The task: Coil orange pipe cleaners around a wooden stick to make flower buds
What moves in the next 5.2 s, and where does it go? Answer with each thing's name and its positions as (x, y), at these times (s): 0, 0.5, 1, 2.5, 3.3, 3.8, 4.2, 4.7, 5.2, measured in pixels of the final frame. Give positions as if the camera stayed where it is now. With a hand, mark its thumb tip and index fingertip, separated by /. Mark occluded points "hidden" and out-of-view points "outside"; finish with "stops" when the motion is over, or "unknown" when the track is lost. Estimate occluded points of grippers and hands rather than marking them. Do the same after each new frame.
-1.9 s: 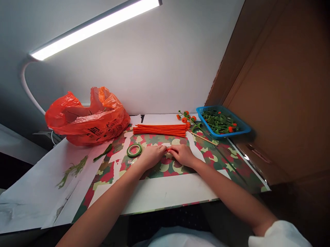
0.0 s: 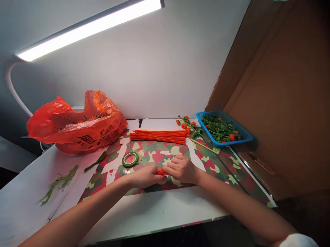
wooden stick wrapped in orange pipe cleaner coils: (162, 172) (157, 178) (162, 169) (155, 173) (161, 175) (155, 173) (154, 175) (164, 127) (161, 131)
left hand: (167, 179)/(155, 179) (166, 175)/(151, 181) (162, 170)/(153, 179) (151, 172)/(153, 173) (150, 174)/(153, 177) (147, 173)/(151, 173) (148, 173)/(150, 175) (151, 122)/(147, 111) (162, 123)/(164, 126)
right hand: (166, 170)/(167, 169) (166, 173)/(164, 173) (163, 174)/(163, 172) (158, 173)/(162, 179) (157, 183)/(163, 186) (157, 175)/(162, 179) (155, 179)/(158, 178) (163, 127)/(163, 134) (161, 130)/(162, 136)

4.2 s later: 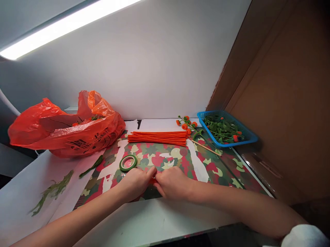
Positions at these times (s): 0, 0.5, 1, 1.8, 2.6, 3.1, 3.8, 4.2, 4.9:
wooden stick wrapped in orange pipe cleaner coils: (154, 180) (163, 130) (160, 134) (159, 135) (158, 133) (157, 133) (157, 134) (156, 134) (155, 136)
left hand: (147, 178)/(149, 180) (148, 125)/(145, 112) (161, 125)/(163, 128) (163, 130)/(164, 135) (156, 129)/(159, 127) (157, 130)/(158, 130) (159, 131)/(158, 132) (157, 133)/(158, 133) (155, 135)/(157, 135)
right hand: (154, 186)/(158, 183) (162, 129)/(162, 137) (160, 133)/(160, 139) (159, 136)/(159, 144) (161, 135)/(155, 142) (157, 133)/(156, 145) (158, 138)/(162, 146) (160, 130)/(153, 142) (157, 141)/(153, 149)

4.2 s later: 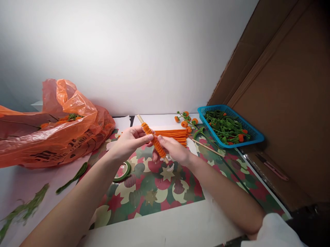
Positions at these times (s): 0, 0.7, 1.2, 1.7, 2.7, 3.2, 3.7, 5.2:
left hand: (154, 137)/(155, 136) (152, 141)/(154, 140) (155, 144)/(154, 142) (154, 138)/(158, 135) (153, 141)/(154, 138) (156, 141)/(154, 138) (157, 138)/(154, 138) (156, 136)/(155, 134)
right hand: (157, 133)/(149, 148) (154, 151)/(150, 159) (150, 150)/(152, 159) (152, 147)/(153, 157) (154, 148)/(152, 158) (152, 146)/(154, 156) (154, 145)/(152, 152) (155, 144)/(152, 151)

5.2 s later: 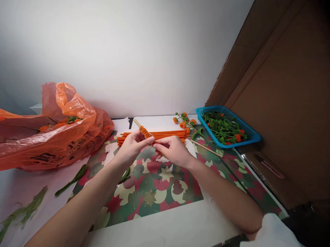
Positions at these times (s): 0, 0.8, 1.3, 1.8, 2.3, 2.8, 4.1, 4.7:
left hand: (154, 137)/(154, 135) (145, 132)/(147, 125) (148, 132)/(146, 128) (144, 130)/(145, 128) (136, 129)/(140, 128) (134, 128)/(139, 125) (137, 124)/(141, 123) (139, 125)/(141, 126)
right hand: (154, 146)/(151, 152) (152, 142)/(157, 154) (152, 145)/(154, 154) (151, 144)/(152, 154) (152, 144)/(153, 155) (155, 142)/(148, 150) (154, 141)/(152, 149) (152, 141)/(150, 144)

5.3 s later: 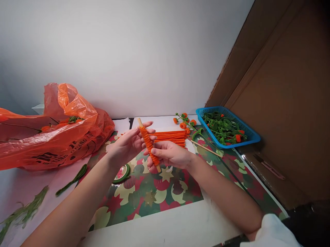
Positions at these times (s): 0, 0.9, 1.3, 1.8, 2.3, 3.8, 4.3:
left hand: (141, 128)/(150, 123) (148, 138)/(149, 131) (148, 138)/(151, 128) (142, 138)/(145, 130) (145, 140)/(147, 134) (145, 129)/(150, 122) (147, 131)/(145, 130)
right hand: (153, 151)/(146, 155) (148, 149)/(144, 152) (149, 151)/(141, 153) (147, 153)/(142, 159) (147, 153)/(142, 159) (152, 142)/(150, 152) (149, 144)/(146, 155)

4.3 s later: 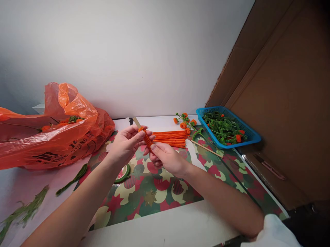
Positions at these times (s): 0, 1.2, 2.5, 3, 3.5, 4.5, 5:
wooden stick wrapped in orange pipe cleaner coils: (148, 142) (152, 141) (158, 142) stops
left hand: (148, 131)/(145, 129) (150, 134)/(143, 136) (151, 134)/(156, 131) (154, 134)/(153, 143) (154, 137)/(154, 143) (159, 139)/(154, 143) (154, 136)/(160, 137)
right hand: (150, 144)/(147, 155) (154, 146)/(150, 148) (157, 141)/(160, 148) (153, 140)/(151, 151) (153, 144)/(153, 154) (153, 149)/(157, 155) (153, 145)/(156, 158)

